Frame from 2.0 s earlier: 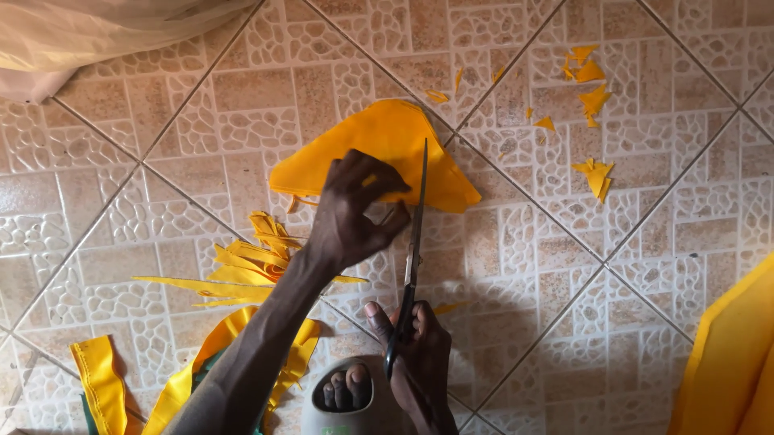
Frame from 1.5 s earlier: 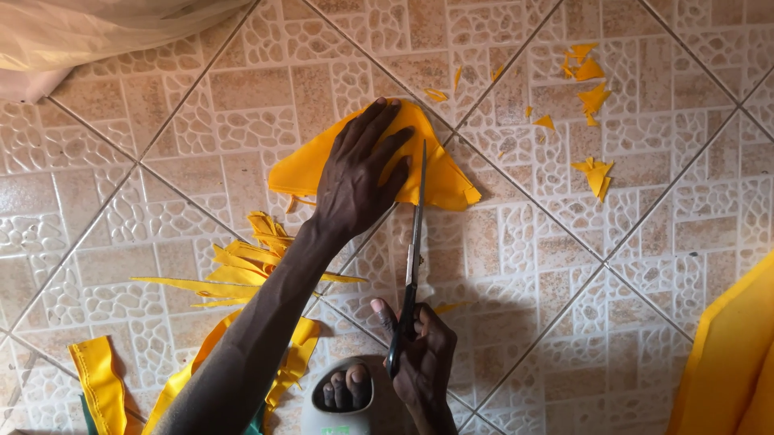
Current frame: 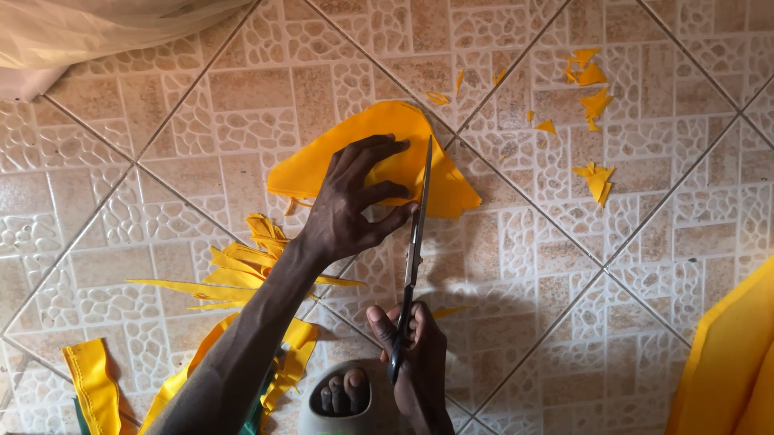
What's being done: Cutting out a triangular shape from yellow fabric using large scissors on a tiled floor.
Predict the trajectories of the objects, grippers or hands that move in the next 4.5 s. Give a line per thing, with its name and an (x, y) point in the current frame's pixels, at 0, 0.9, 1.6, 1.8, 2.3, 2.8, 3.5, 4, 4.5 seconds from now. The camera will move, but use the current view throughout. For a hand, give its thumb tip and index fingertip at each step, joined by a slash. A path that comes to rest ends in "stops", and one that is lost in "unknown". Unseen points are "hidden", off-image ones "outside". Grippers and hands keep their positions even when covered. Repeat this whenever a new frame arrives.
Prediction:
large black-handled scissors: (412, 266) (415, 262) (416, 271) (421, 259) (425, 253) (434, 246) (431, 240) (429, 233) (480, 258)
folded triangular yellow fabric: (377, 160) (378, 158) (378, 161) (381, 162) (396, 161) (396, 161) (397, 163) (402, 162) (392, 158)
left hand: (418, 204)/(410, 192) (409, 174)/(413, 150) (414, 177)/(424, 139) (420, 177)/(429, 139) (423, 180)/(432, 138) (424, 181)/(430, 143) (425, 179)/(431, 138) (426, 178)/(432, 138) (415, 172)/(424, 142)
right hand: (372, 309)/(387, 323) (377, 299)/(392, 325) (378, 308)/(392, 335) (377, 298)/(401, 323) (381, 285)/(406, 315) (384, 280)/(416, 306) (384, 272)/(414, 297) (387, 265)/(413, 296) (443, 294)/(460, 327)

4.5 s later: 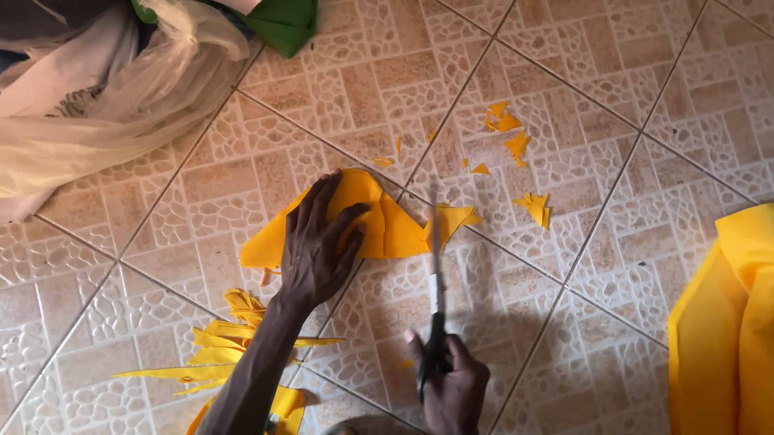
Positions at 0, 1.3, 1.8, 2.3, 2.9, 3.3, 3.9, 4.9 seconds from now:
large black-handled scissors: (437, 296) (406, 367) (405, 367) (399, 361) (379, 318) (378, 314) (377, 317) (374, 308)
fan-shaped yellow fabric offcut: (450, 222) (477, 227) stops
left hand: (361, 229)/(364, 204) (374, 263)/(361, 215) (374, 263)/(361, 216) (375, 262)/(361, 216) (366, 264)/(359, 236) stops
right hand: (409, 336)/(430, 366) (380, 425)/outside (380, 427)/outside (370, 418)/(391, 428) (337, 362)/(369, 389) (337, 353)/(371, 387) (340, 359)/(373, 384) (335, 344)/(369, 379)

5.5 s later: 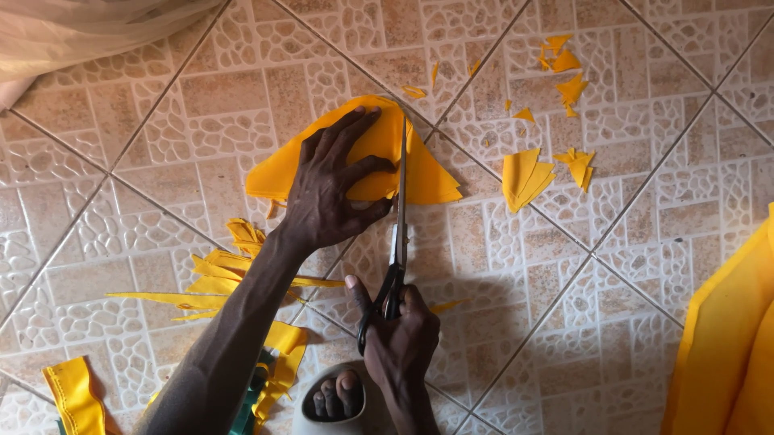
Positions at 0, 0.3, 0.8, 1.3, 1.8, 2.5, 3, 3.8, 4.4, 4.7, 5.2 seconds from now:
large black-handled scissors: (398, 247) (400, 243) (402, 235) (401, 232) (400, 219) (477, 265) (404, 328) (404, 323) (405, 327) (404, 322) (405, 306)
right hand: (350, 281)/(382, 318) (353, 278)/(383, 314) (354, 270)/(386, 305) (359, 267)/(386, 306) (355, 253)/(382, 284) (434, 288)/(436, 324) (369, 378)/(388, 396) (373, 372)/(389, 390) (372, 376)/(389, 394) (372, 372)/(388, 390) (368, 352)/(390, 371)

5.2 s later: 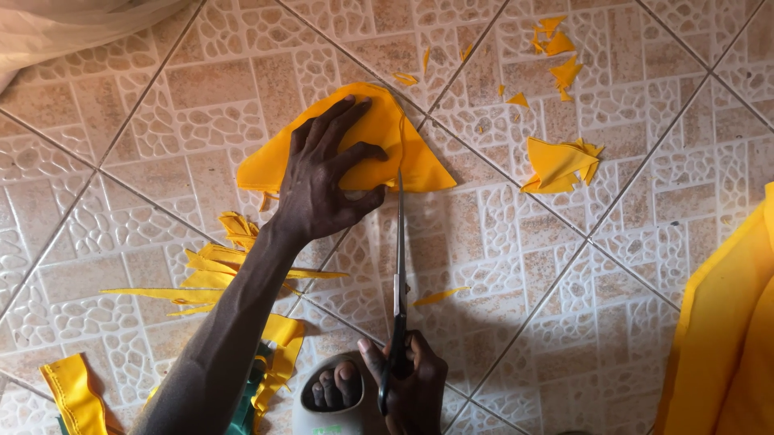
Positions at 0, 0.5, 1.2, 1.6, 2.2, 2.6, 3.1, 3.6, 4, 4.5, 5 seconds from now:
large black-handled scissors: (400, 296) (391, 263) (391, 257) (389, 259) (385, 258) (382, 255) (380, 252) (381, 253) (380, 255) (383, 239) (388, 240)
left hand: (384, 190)/(384, 157) (388, 199)/(384, 157) (386, 193)/(384, 158) (385, 191)/(384, 157) (382, 192)/(378, 175) (381, 190)/(382, 183) stops
right hand: (364, 342)/(386, 361) (347, 306)/(379, 333) (349, 292)/(374, 322) (343, 298)/(376, 328) (334, 302)/(369, 324) (333, 295)/(362, 320) (334, 289)/(366, 327) (336, 289)/(369, 328) (339, 285)/(363, 327) (334, 271)/(363, 310) (343, 271)/(366, 299)

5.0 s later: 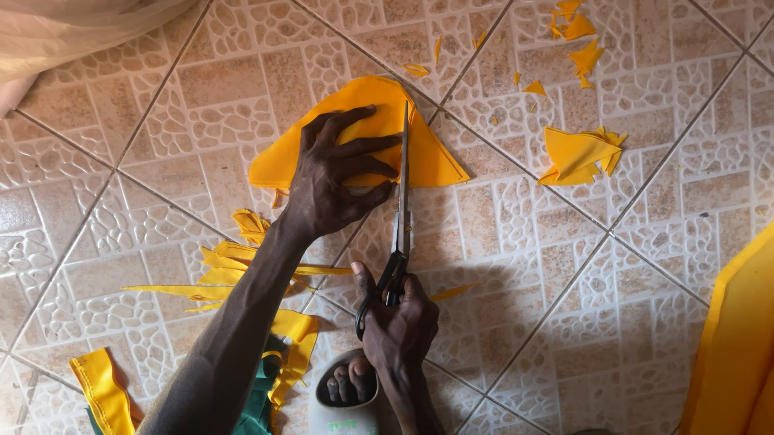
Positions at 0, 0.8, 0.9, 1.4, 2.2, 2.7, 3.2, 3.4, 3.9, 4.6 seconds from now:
large black-handled scissors: (402, 236) (406, 221) (404, 222) (408, 210) (475, 254) (434, 287) (416, 295) (412, 299) (405, 305) (404, 311)
folded yellow fabric offcut: hidden hidden hidden hidden (550, 148) (515, 142) stops
right hand: (357, 267)/(380, 295) (359, 252)/(385, 279) (361, 252)/(385, 280) (363, 243)/(394, 268) (429, 281)/(433, 312) (397, 323)/(395, 345) (378, 339)/(391, 359) (375, 350)/(393, 366) (372, 355)/(394, 370) (370, 361)/(393, 376)

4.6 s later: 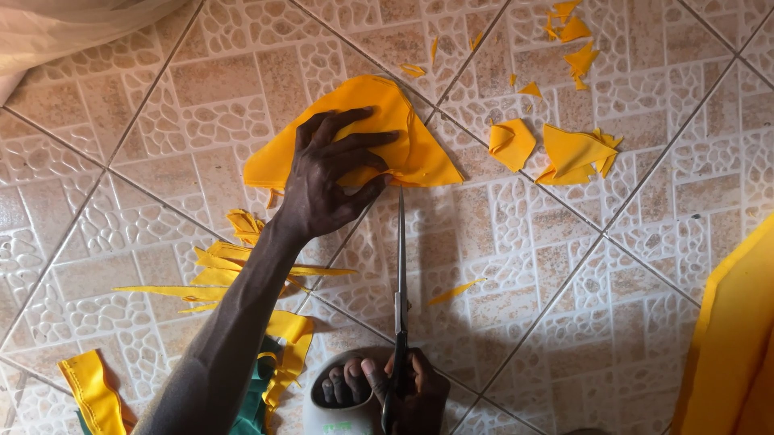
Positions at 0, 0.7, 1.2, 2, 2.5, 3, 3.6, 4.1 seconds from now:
large black-handled scissors: (400, 312) (396, 261) (398, 259) (405, 242) (405, 237) (405, 223) (405, 215) (401, 209)
right hand: (366, 362)/(389, 376) (352, 303)/(375, 327) (355, 300)/(385, 331) (362, 281)/(398, 318) (368, 274)/(394, 308) (354, 258)/(387, 287) (362, 250)/(386, 281) (369, 245)/(387, 276)

